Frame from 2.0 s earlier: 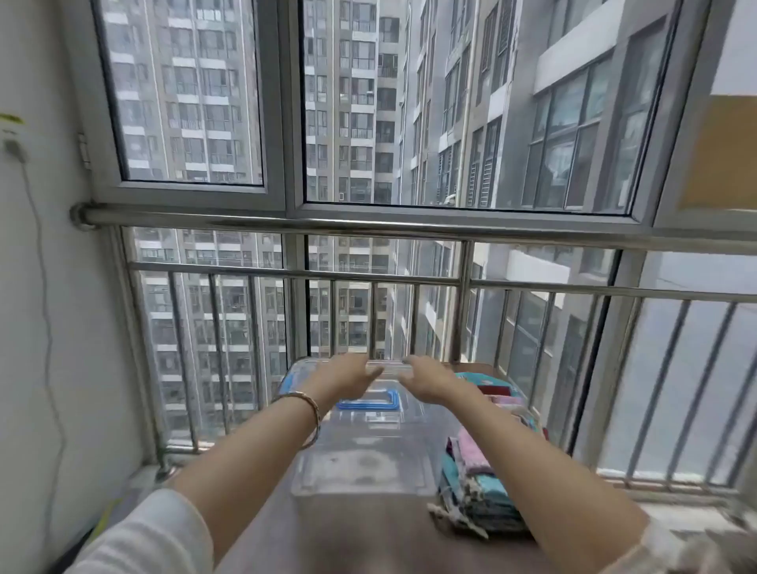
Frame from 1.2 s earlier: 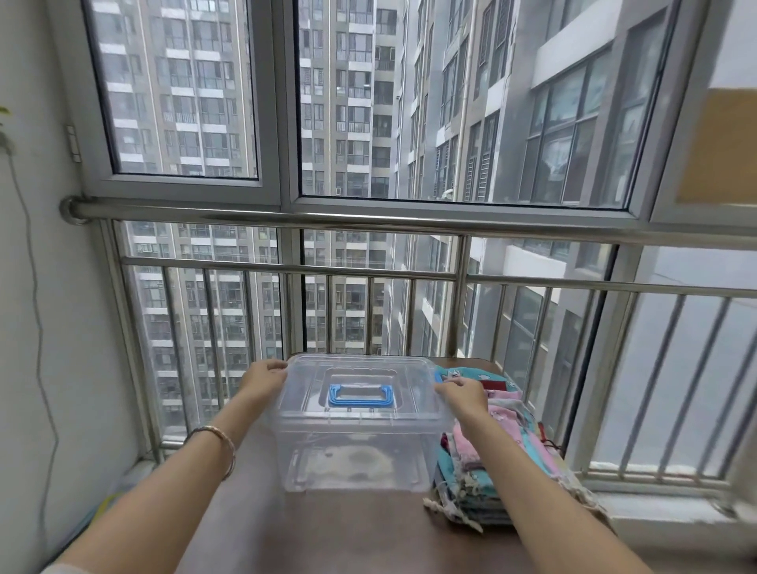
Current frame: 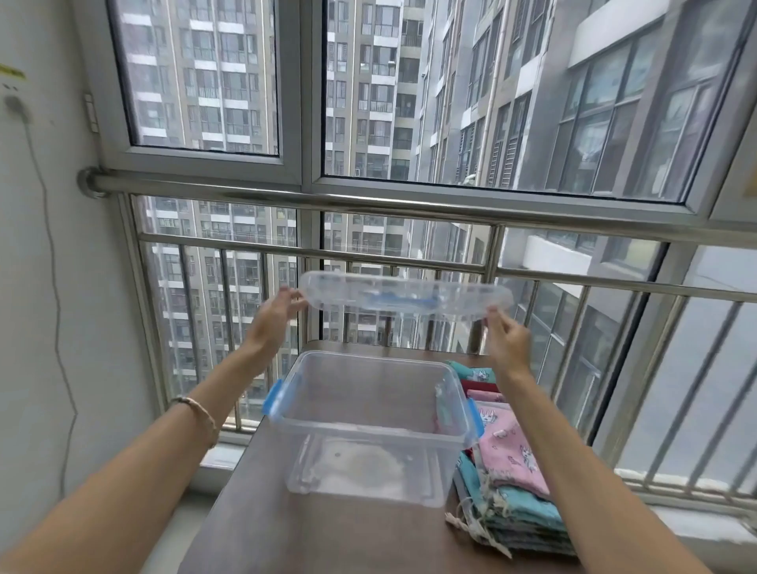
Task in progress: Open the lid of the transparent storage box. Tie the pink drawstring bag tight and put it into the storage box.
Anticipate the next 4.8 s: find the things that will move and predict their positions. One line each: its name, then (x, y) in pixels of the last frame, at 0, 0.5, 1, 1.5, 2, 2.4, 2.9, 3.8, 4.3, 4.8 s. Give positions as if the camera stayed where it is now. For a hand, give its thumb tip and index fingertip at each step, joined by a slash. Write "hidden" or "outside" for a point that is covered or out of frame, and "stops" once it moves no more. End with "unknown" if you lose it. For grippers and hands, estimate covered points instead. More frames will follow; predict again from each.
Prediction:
transparent box lid with blue handle: (402, 296) (377, 297) (364, 379) stops
pink unicorn drawstring bag: (515, 453) (515, 453) (515, 453) (515, 453) (515, 453) (533, 456) (552, 427) (417, 506) (411, 512) (412, 516)
left hand: (285, 287)/(310, 297) (307, 264)/(311, 284) (296, 325)/(295, 355) (311, 313)/(314, 322) (496, 377)/(494, 385) (512, 472)/(521, 471) (522, 429)/(540, 418) (417, 464)/(377, 475) (360, 425)/(347, 468) (402, 446)/(407, 423)
right hand: (493, 306)/(478, 315) (442, 287)/(437, 321) (420, 334)/(436, 371) (450, 333)/(442, 344) (497, 391)/(490, 397) (537, 483)/(551, 502) (593, 408)/(575, 412) (471, 455)/(485, 481) (502, 445)/(504, 471) (453, 449)/(443, 431)

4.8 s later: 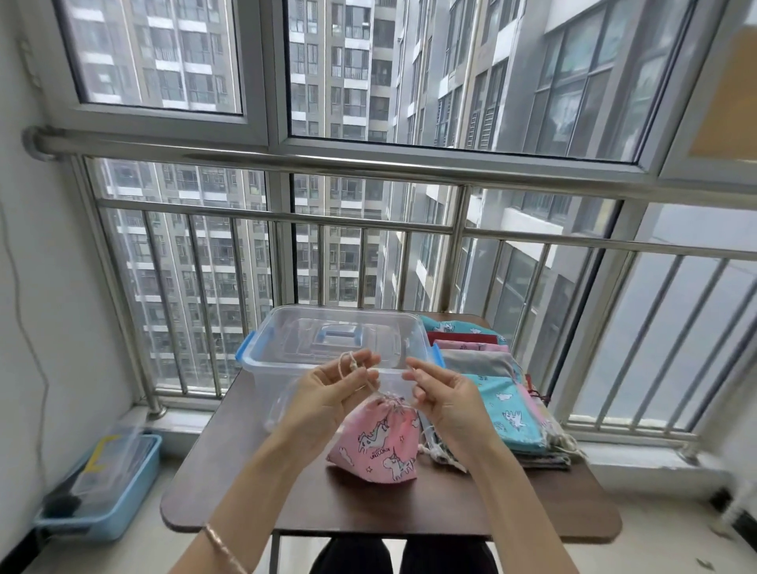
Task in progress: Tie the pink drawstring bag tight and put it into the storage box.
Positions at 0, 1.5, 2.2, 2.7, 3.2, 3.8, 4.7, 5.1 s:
pink unicorn drawstring bag: (377, 440) (372, 449) (374, 446) (374, 443) (378, 440) (380, 459) (381, 460) (391, 468)
left hand: (365, 376)/(371, 359) (385, 383)/(375, 402) (385, 370)/(383, 383) (385, 383)/(392, 391) (359, 371)/(360, 390) (378, 352)/(376, 348) (385, 408)/(376, 415) (336, 378)/(331, 386)
right hand: (413, 379)/(405, 365) (401, 387)/(376, 375) (401, 356)/(389, 370) (457, 343)/(459, 351) (422, 366)/(439, 335) (380, 396)/(361, 395) (395, 383)/(382, 390) (406, 390)/(394, 386)

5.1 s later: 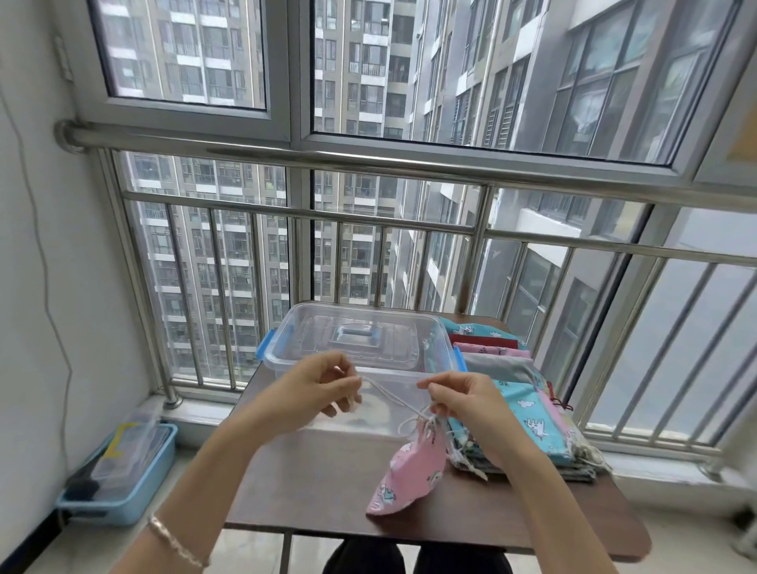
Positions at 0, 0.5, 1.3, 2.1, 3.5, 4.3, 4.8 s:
pink unicorn drawstring bag: (412, 472) (407, 475) (411, 474) (411, 471) (408, 446) (412, 459) (412, 467)
left hand: (361, 380)/(355, 387) (409, 348)/(408, 353) (414, 425)/(402, 402) (438, 408)/(434, 414) (431, 388)/(424, 398) (431, 406)/(431, 413) (417, 395)/(416, 395)
right hand: (430, 394)/(417, 389) (398, 403)/(390, 401) (405, 397)/(406, 409) (413, 386)/(411, 388) (428, 393)/(423, 396) (432, 400)/(425, 379) (430, 389)/(433, 423)

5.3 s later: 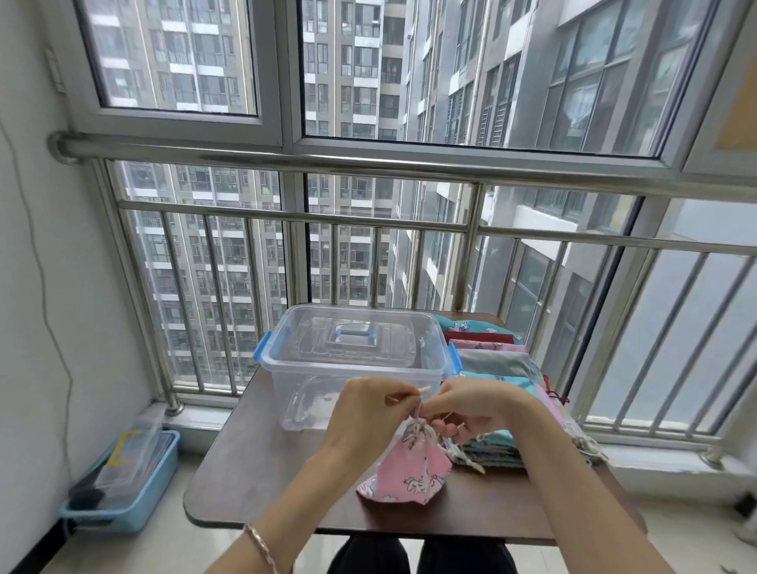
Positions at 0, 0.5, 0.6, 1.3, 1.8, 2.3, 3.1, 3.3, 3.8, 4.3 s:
pink unicorn drawstring bag: (409, 467) (411, 469) (411, 469) (410, 465) (412, 464) (411, 466) (410, 464) (404, 459) (388, 307) (371, 346)
left hand: (417, 400)/(425, 399) (424, 408)/(426, 385) (425, 409)/(422, 390) (418, 396)/(420, 399) (416, 395)/(413, 408) (424, 400)/(424, 410) (393, 392)/(396, 402) (401, 383)/(403, 392) (387, 327)/(394, 330) (345, 347)/(357, 326)
right hand: (418, 425)/(430, 427) (419, 417)/(418, 421) (419, 417)/(414, 421) (412, 406)/(410, 412) (416, 406)/(417, 400) (416, 406)/(417, 405) (416, 414)/(424, 409) (403, 430)/(407, 413) (422, 268)/(425, 254) (409, 340)/(402, 341)

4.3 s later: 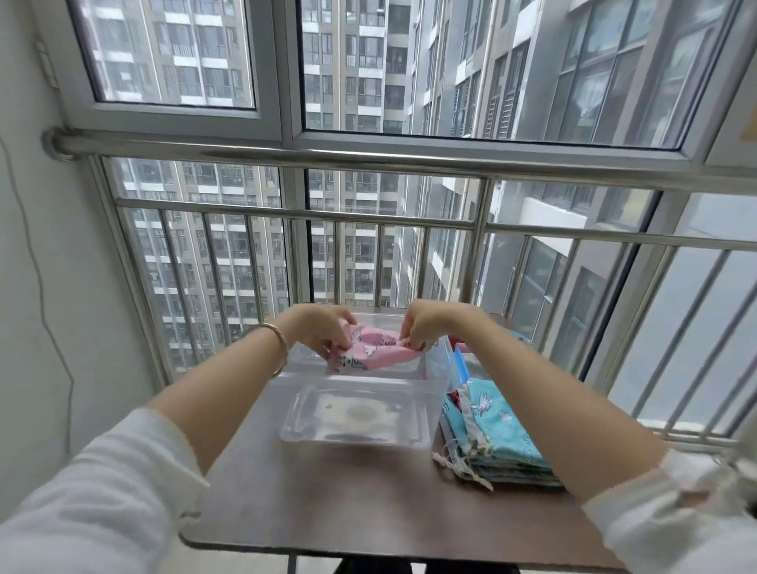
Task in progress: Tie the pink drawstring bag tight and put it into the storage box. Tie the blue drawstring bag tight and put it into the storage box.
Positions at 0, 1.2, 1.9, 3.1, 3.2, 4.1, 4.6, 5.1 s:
pink unicorn drawstring bag: (374, 349) (346, 428) stops
blue unicorn drawstring bag: (497, 419) (497, 419) (528, 385) (390, 418) (385, 416) (394, 467) (388, 449) (390, 448)
left hand: (345, 354)/(358, 331) (534, 395)/(535, 394) (523, 374)/(521, 392) (306, 362)/(314, 389) (310, 358)/(319, 383) (387, 361)/(400, 348) (401, 353)/(393, 354) (392, 375)/(394, 397)
right hand: (413, 347)/(405, 347) (545, 404)/(534, 412) (573, 378)/(569, 374) (468, 384)/(481, 417) (461, 386)/(472, 415) (391, 379)/(373, 399) (398, 357)/(391, 373) (393, 390)/(384, 373)

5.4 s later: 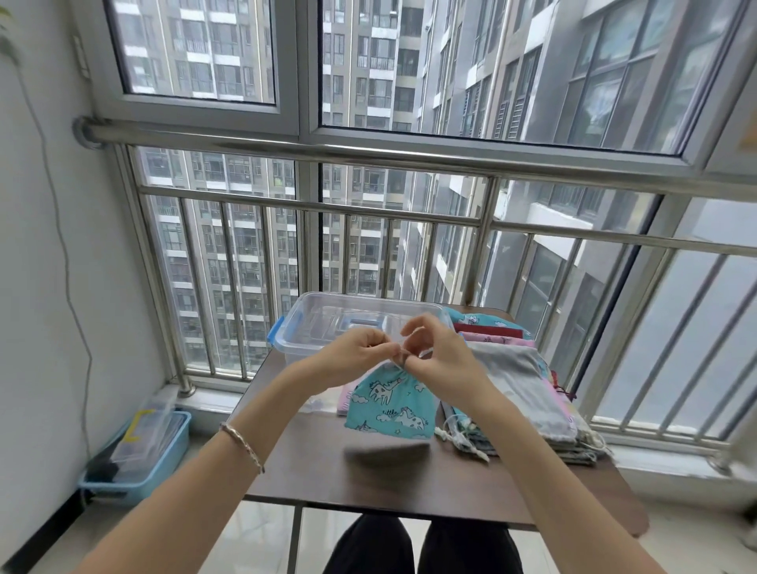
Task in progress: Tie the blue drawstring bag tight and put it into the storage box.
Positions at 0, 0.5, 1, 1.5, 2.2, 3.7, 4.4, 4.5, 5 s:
blue unicorn drawstring bag: (393, 404) (391, 416) (392, 416) (399, 410) (396, 422) (401, 418) (407, 429) (406, 429) (389, 421)
left hand: (401, 345)/(395, 369) (409, 343)/(405, 352) (415, 339)/(418, 352) (417, 337)/(418, 348) (412, 347)/(416, 355) (402, 357)/(405, 338) (402, 360)/(397, 330) (403, 359)/(398, 330) (397, 343)/(382, 318)
right hand: (396, 356)/(402, 341) (415, 358)/(420, 339) (401, 353)/(403, 333) (414, 355)/(403, 327) (425, 327)/(406, 337) (436, 377)/(420, 354) (434, 347)/(430, 354) (428, 351)/(424, 358) (415, 361)/(411, 373)

